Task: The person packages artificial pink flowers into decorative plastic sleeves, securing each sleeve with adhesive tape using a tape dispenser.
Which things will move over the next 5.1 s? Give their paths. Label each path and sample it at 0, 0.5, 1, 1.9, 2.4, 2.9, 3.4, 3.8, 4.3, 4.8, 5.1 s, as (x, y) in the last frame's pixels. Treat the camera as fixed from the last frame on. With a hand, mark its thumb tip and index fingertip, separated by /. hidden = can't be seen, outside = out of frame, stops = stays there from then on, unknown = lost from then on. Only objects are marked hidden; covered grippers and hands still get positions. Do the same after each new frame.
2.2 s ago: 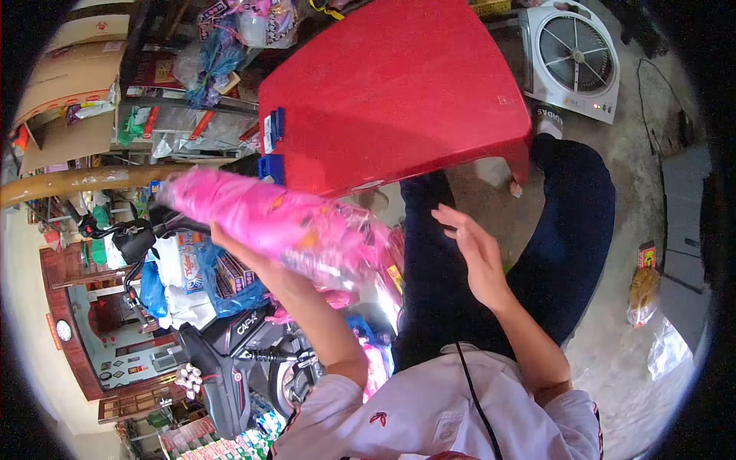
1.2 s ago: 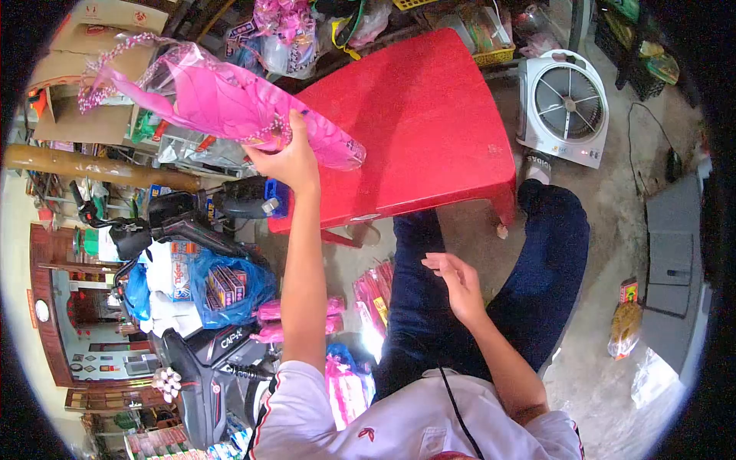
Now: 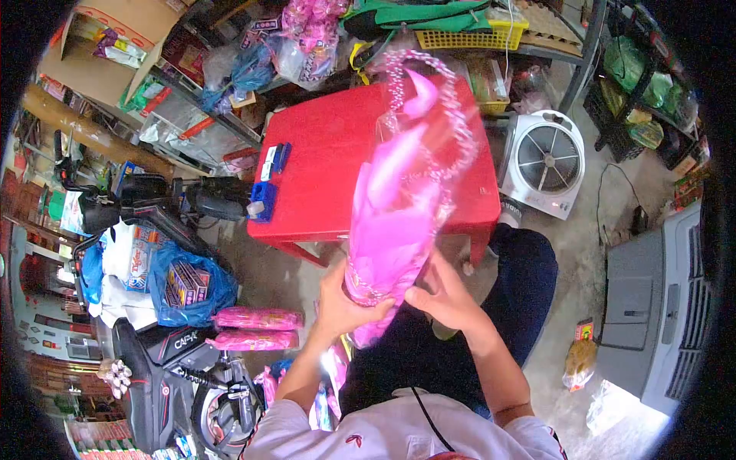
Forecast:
pink flower bundle in clear plastic sleeve: (393, 224) (349, 225) (362, 224) (368, 223) (372, 224) (371, 223) (381, 224) stops
left hand: (392, 300)/(369, 255) (351, 258)/(353, 237) (376, 250)/(370, 235) (369, 258)/(364, 225) (379, 259)/(371, 228) (385, 258)/(376, 234) (396, 260)/(380, 230) (354, 239)/(381, 231) (387, 245)/(384, 233) (387, 247)/(383, 233) (391, 256)/(385, 235)
right hand: (404, 284)/(412, 224) (380, 312)/(387, 246) (385, 306)/(397, 238) (396, 298)/(395, 244) (394, 298)/(399, 242) (388, 282)/(397, 240) (387, 285)/(394, 250) (389, 282)/(397, 248) (386, 283)/(396, 246) (387, 284)/(403, 241) (391, 276)/(407, 235)

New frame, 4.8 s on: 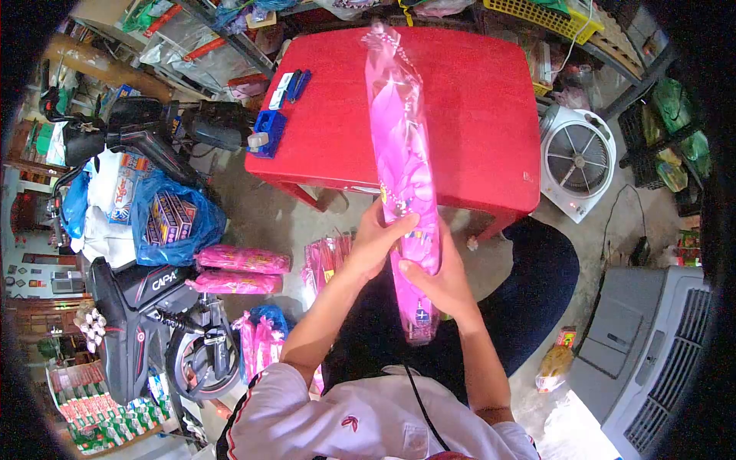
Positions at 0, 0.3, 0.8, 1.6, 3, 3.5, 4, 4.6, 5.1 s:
pink flower bundle in clear plastic sleeve: (407, 190) (412, 190) (415, 194) (416, 203) (450, 198) (449, 195) (458, 195) (455, 185) (435, 186)
left hand: (415, 216)/(410, 196) (419, 229)/(412, 199) (426, 234)/(415, 202) (433, 232)/(395, 196) (434, 219)/(433, 222) (433, 225)/(432, 235) (435, 230)/(430, 241) (447, 235)/(436, 244) (434, 226)/(423, 230)
right hand: (407, 260)/(432, 211) (414, 251)/(438, 206) (419, 254)/(438, 209) (418, 254)/(431, 215) (425, 235)/(439, 210) (426, 233)/(440, 213) (428, 232)/(471, 203) (444, 223)/(475, 190) (432, 247)/(456, 183)

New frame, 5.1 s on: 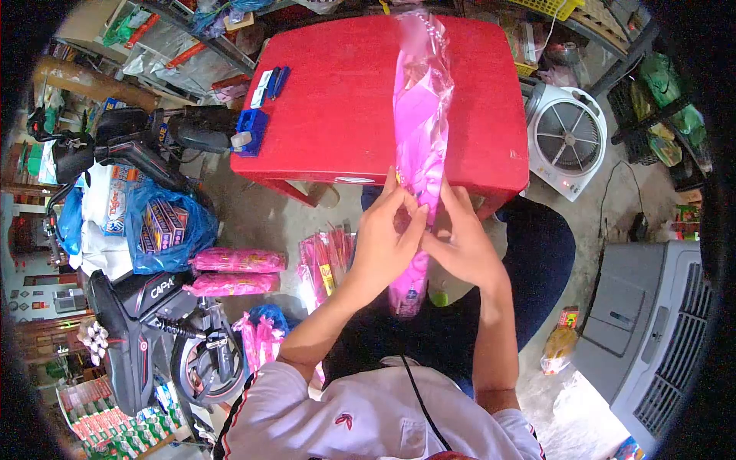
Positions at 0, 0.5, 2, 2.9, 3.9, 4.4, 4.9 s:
pink flower bundle in clear plastic sleeve: (419, 170) (416, 167) (421, 168) (408, 186) (317, 217) (262, 220) (252, 232)
left hand: (421, 210)/(410, 215) (421, 207)/(411, 213) (425, 222)/(422, 214) (424, 211)/(412, 189) (281, 224)/(335, 182) (226, 219)/(259, 179) (211, 231)/(239, 189)
right hand: (421, 233)/(441, 166) (428, 223)/(438, 165) (419, 212)/(445, 170) (439, 216)/(431, 180) (442, 219)/(427, 193) (380, 318)/(371, 270) (393, 291)/(390, 276)

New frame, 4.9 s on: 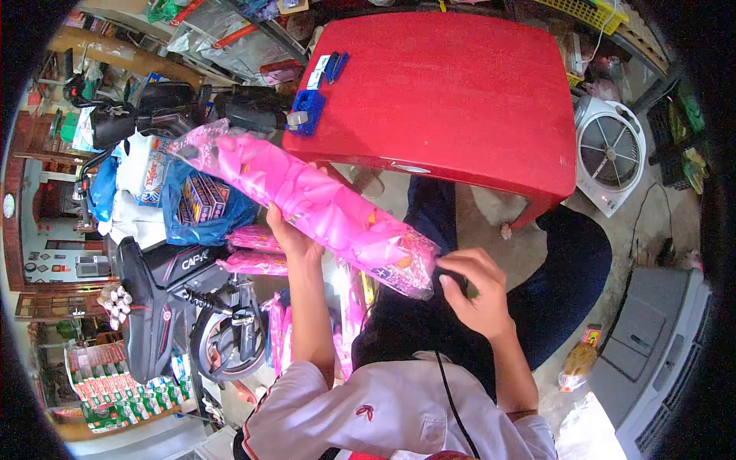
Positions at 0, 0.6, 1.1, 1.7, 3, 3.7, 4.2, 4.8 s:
pink flower bundle in clear plastic sleeve: (311, 207) (258, 241) (253, 259) (248, 289) (279, 261) (293, 249) (293, 241) (325, 184)
left hand: (265, 202)/(297, 164) (215, 269)/(222, 194) (219, 240)/(226, 207) (212, 254)/(213, 236) (259, 225)/(258, 198) (264, 202)/(263, 174) (265, 195)/(270, 167) (344, 219)/(335, 191)
right hand: (446, 280)/(445, 264) (403, 305)/(412, 295) (400, 288)/(411, 281) (445, 271)/(443, 266) (402, 326)/(398, 315) (414, 337)/(391, 306) (422, 325)/(417, 313) (389, 297)/(426, 215)

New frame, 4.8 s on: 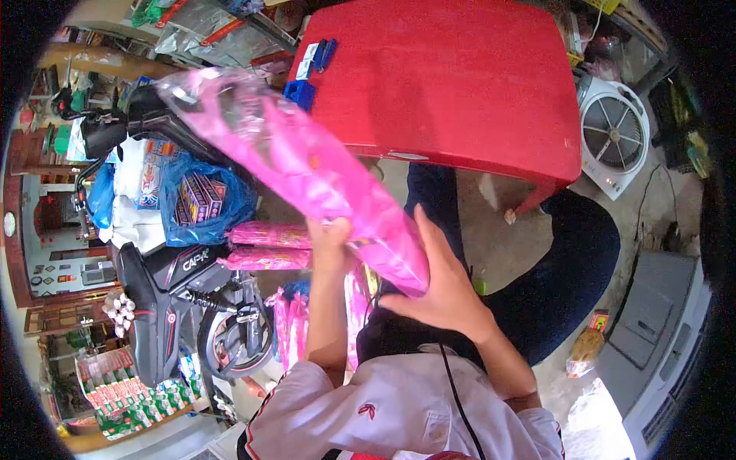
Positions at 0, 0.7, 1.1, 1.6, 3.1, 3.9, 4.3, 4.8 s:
pink flower bundle in clear plastic sleeve: (316, 178) (401, 172) (403, 177) (397, 184) (354, 192) (245, 240) (248, 211) (248, 208)
roll of clear tape: (287, 110) (287, 110) (287, 110) (287, 110) hidden (281, 112) (313, 102) (279, 88)
blue tape dispenser: (299, 95) (299, 95) (299, 95) (299, 95) (299, 95) (299, 95) (306, 104) (317, 105)
left hand: (338, 214)/(329, 184) (400, 199)/(374, 164) (415, 204)/(396, 174) (415, 210)/(399, 182) (370, 228)/(372, 198) (274, 259)/(264, 244) (286, 243)/(273, 213) (287, 247)/(277, 217)
right hand: (390, 294)/(425, 206) (421, 268)/(420, 240) (419, 267)/(417, 246) (412, 270)/(413, 238) (387, 259)/(403, 192) (291, 112)/(283, 106) (314, 108)/(312, 97) (274, 86)/(275, 82)

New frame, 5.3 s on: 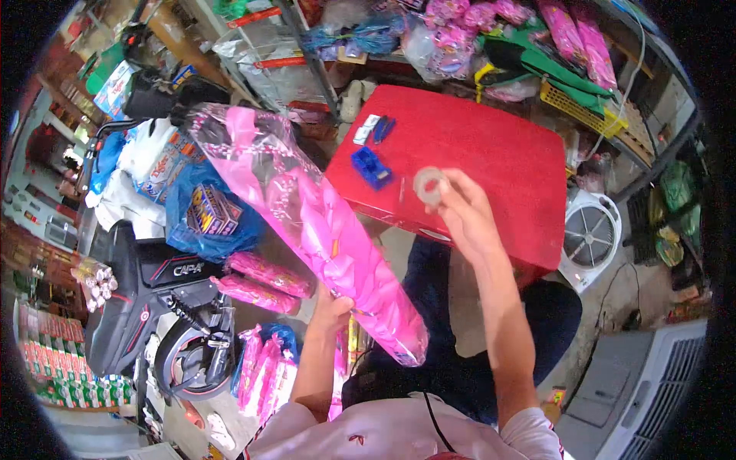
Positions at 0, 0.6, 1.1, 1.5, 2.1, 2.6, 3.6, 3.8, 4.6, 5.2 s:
pink flower bundle in clear plastic sleeve: (328, 242) (426, 245) (413, 249) (412, 246) (400, 236) (433, 264) hidden hidden hidden hidden
roll of clear tape: (430, 185) (482, 280) (479, 287) (486, 292) (478, 301) (477, 304) (477, 310) (484, 316) (484, 309) (479, 304)
left hand: (352, 301)/(350, 247) (431, 318)/(444, 265) (436, 315)/(449, 259) (433, 330)/(456, 272) (415, 344)/(453, 289) (396, 353)/(445, 305) unknown
right hand: (442, 183)/(432, 177) (473, 288)/(472, 277) (493, 291)/(504, 271) (505, 290)/(514, 284) (502, 297)/(505, 294) (495, 299)/(493, 301) (492, 304)/(493, 278) (484, 314)/(485, 294) (490, 307)/(489, 307) (494, 301)/(491, 298)

